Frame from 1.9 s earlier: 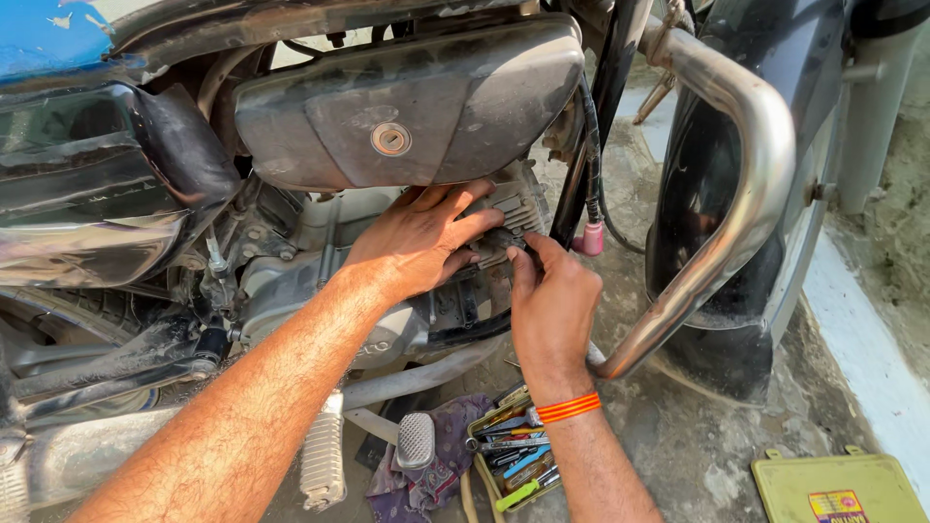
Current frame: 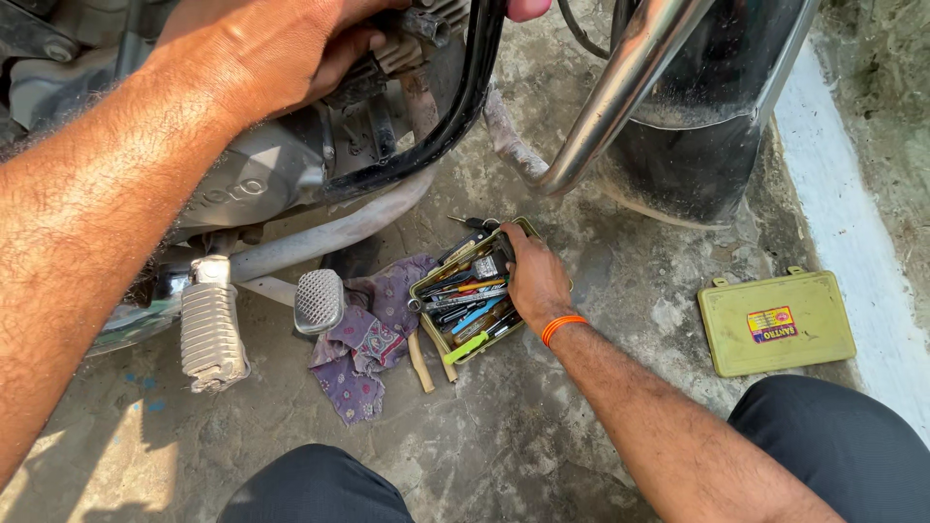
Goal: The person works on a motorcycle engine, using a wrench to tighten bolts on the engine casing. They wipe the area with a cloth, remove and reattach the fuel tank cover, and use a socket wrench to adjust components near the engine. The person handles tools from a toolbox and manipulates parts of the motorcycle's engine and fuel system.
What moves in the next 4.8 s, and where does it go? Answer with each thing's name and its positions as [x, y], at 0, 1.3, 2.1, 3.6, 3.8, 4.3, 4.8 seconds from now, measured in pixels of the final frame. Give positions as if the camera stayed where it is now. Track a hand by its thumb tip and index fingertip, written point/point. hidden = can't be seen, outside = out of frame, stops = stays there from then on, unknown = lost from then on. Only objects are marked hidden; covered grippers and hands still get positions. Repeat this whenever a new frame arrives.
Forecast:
dark spark plug wrench with handle: [417, 23] outside hidden hidden hidden hidden hidden
left hand: [380, 47]/[406, 5] [344, 33]/[391, 18] [354, 33]/[397, 5] [382, 154]/outside [373, 166]/outside [371, 167]/outside [355, 173]/outside
right hand: [511, 270]/[506, 230] outside outside outside outside outside outside

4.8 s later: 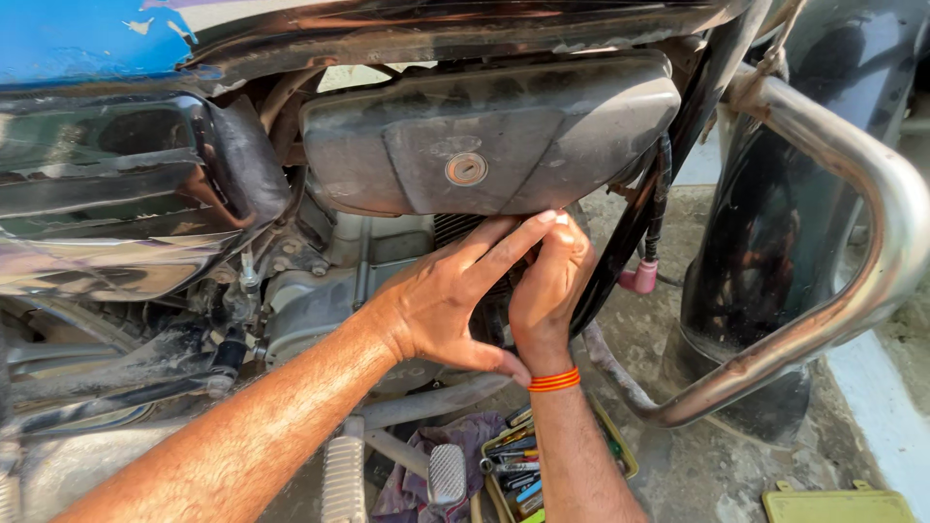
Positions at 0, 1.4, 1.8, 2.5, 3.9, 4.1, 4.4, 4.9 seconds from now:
long steel socket tube: hidden hidden hidden [556, 277] [533, 318] [530, 314] [541, 313] [527, 304]
left hand: [528, 384]/[550, 214] [555, 309]/[529, 272] [585, 268]/[530, 229] [590, 285]/[530, 301] [561, 313]/[528, 307] [558, 313]/[534, 300] [560, 319]/[536, 296] [551, 309]/[528, 288]
right hand: [564, 213]/[535, 239] [510, 292]/[497, 280] [550, 357]/[579, 292] [783, 269]/[806, 270] [756, 287]/[917, 294] [620, 348]/[613, 323] [582, 292]/[574, 265] [583, 268]/[576, 258]

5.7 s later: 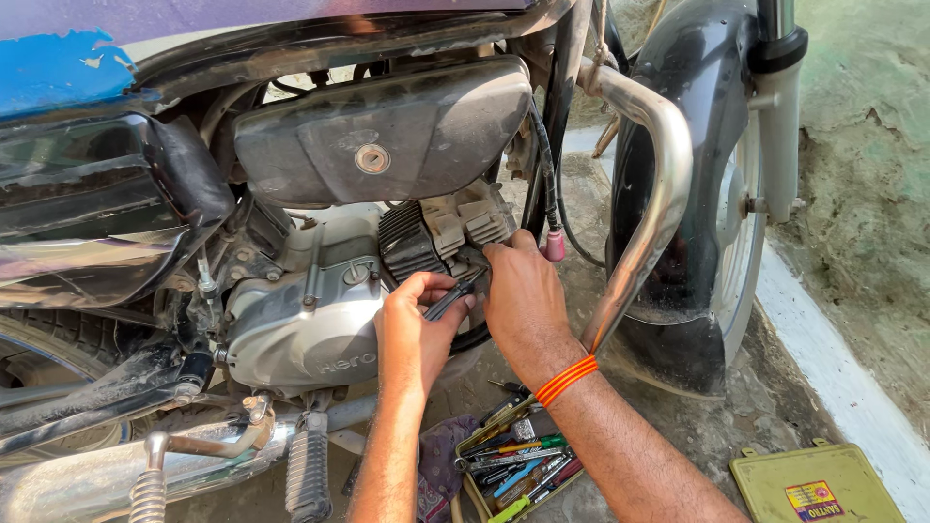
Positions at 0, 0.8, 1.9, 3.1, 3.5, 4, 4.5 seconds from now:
long steel socket tube: [446, 301] [461, 227] [437, 238] [416, 234] [375, 235] [382, 240] [418, 244]
left hand: [469, 302]/[452, 286] [479, 234]/[470, 213] [447, 232]/[433, 229] [454, 234]/[445, 229] [414, 231]/[402, 233] [418, 239]/[405, 234] [453, 250]/[444, 240]
right hand: [497, 291]/[491, 251] [494, 275]/[497, 265] [499, 265]/[497, 250] [498, 272]/[495, 254] [494, 266]/[498, 249] [484, 264]/[493, 247] [482, 270]/[488, 244]

